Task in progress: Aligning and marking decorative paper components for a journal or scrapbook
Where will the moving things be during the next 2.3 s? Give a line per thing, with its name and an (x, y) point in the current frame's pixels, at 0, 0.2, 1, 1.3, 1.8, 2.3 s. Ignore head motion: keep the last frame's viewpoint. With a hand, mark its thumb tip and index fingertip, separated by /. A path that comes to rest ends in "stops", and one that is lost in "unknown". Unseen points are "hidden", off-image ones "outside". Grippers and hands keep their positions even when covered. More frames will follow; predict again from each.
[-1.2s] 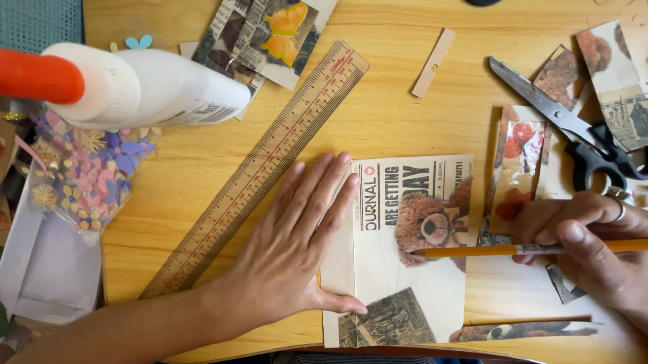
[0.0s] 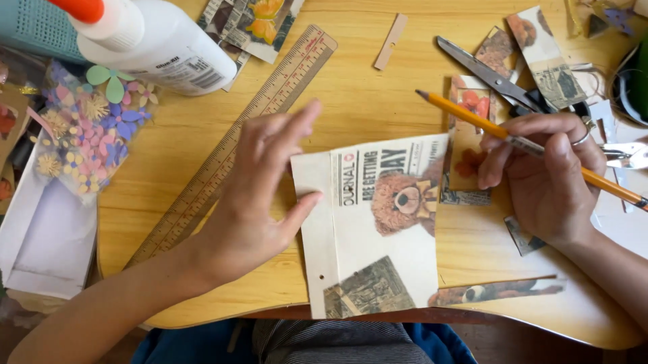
teddy bear print journal page: (370, 227) (375, 220) (344, 154) (347, 151) (343, 140) (343, 140)
orange pencil: (537, 151) (575, 132) (569, 137) (568, 135) (535, 262) hidden
left hand: (322, 193)/(307, 106) (313, 173)/(308, 103) (410, 54)/(431, 84) (420, 51)/(439, 70) (413, 324)/(419, 299) (385, 299)/(380, 291)
right hand: (560, 138)/(518, 133) (599, 126)/(564, 114) (592, 127)/(558, 116) (588, 126)/(557, 115) (535, 241)/(513, 250) (480, 311)/(458, 306)

